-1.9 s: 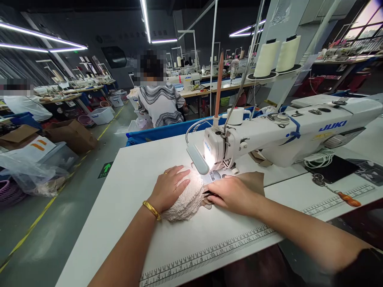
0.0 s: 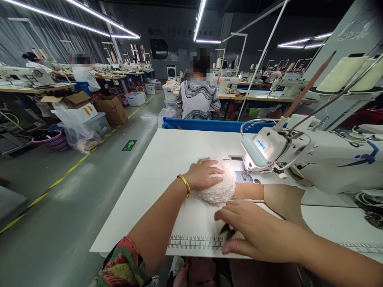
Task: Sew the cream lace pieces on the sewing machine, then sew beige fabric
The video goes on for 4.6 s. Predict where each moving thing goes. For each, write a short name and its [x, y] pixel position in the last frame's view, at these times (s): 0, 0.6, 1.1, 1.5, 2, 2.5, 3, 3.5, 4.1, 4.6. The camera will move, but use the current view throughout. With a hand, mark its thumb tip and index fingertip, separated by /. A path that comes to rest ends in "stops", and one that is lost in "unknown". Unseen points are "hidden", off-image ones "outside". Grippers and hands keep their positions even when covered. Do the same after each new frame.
stack of cream lace pieces: [218, 184] [220, 179] [221, 178] [222, 176] [221, 177] [220, 179] [221, 178] [218, 181] [224, 181] [224, 179]
orange-handled thread snips: [228, 230] [211, 212] [200, 199] [203, 199] [205, 199] [203, 198] [203, 197] [211, 202] [242, 208] [245, 203]
left hand: [222, 179]/[224, 174] [222, 180]/[223, 175] [222, 181]/[223, 175] [222, 180]/[223, 174] [223, 180]/[224, 175] [223, 180]/[224, 174] [223, 180]/[224, 174] [223, 180]/[224, 174] [225, 203]/[228, 173] [224, 173]/[224, 175]
right hand: [223, 237]/[224, 229] [219, 199]/[209, 202] [213, 200]/[207, 205] [211, 196]/[203, 200] [215, 198]/[215, 207] [219, 198]/[212, 205] [217, 197]/[213, 206] [220, 200]/[222, 209] [243, 207]/[239, 207] [247, 205]/[238, 200]

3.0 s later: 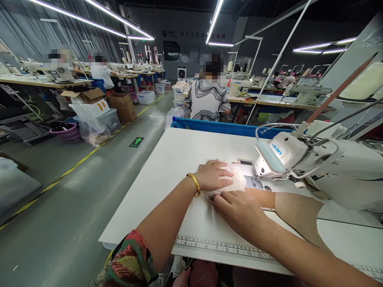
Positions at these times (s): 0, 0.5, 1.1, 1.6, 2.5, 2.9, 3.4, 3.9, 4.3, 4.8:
stack of cream lace pieces: [230, 180] [227, 183] [234, 184] [234, 182] [228, 178] [228, 176] [230, 180] [231, 182] [233, 181] [240, 181]
orange-handled thread snips: [212, 198] [220, 204] [253, 213] [259, 208] [245, 186] [238, 186] [250, 191] [256, 192] [259, 201] [270, 212]
left hand: [233, 183]/[233, 177] [233, 182]/[233, 177] [234, 207]/[239, 176] [235, 175]/[234, 178] [233, 173]/[235, 171] [233, 173]/[235, 173] [233, 174]/[235, 173] [235, 211]/[235, 181] [236, 179]/[229, 181] [245, 182]/[239, 169]
right hand: [226, 200]/[222, 208] [229, 203]/[232, 212] [253, 213]/[249, 212] [258, 212]/[248, 204] [242, 189]/[247, 193] [237, 187]/[235, 187] [244, 192]/[250, 195] [248, 195]/[254, 194] [253, 206]/[257, 205] [268, 214]/[264, 210]

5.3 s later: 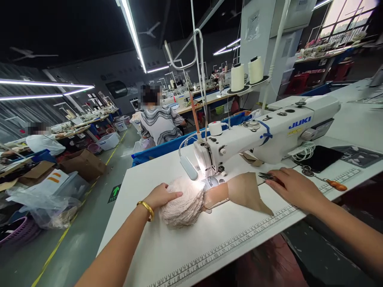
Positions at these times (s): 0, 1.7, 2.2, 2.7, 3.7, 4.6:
stack of cream lace pieces: [183, 203] [175, 230] [193, 248] [203, 251] [206, 242] [187, 234]
orange-handled thread snips: [269, 177] hidden [278, 176] stops
brown paper pattern piece: [245, 191] [245, 191] [250, 213] [236, 218] [207, 228] [205, 241]
left hand: [181, 193]/[172, 190] [177, 206]/[173, 202] [175, 212]/[177, 202] [191, 231]/[187, 216] [206, 221]/[194, 207] [204, 250]/[171, 230]
right hand: [265, 178]/[265, 175] [252, 164]/[247, 161] outside/[211, 281] unknown

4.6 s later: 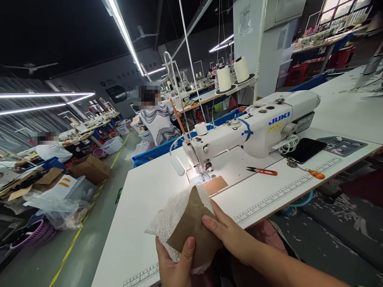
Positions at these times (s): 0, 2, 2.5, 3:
white tying string: hidden hidden [291, 141] [241, 195]

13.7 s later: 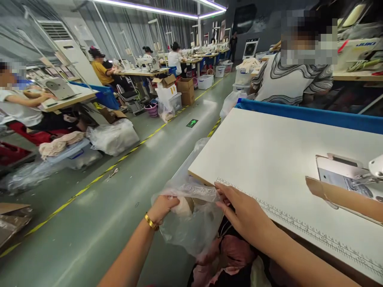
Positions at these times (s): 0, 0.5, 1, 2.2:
tied beige fabric bundle in brown paper: hidden [204, 239] [330, 241] outside
right hand: [221, 198]/[212, 183] [251, 264]/[220, 212] outside/[362, 204] outside

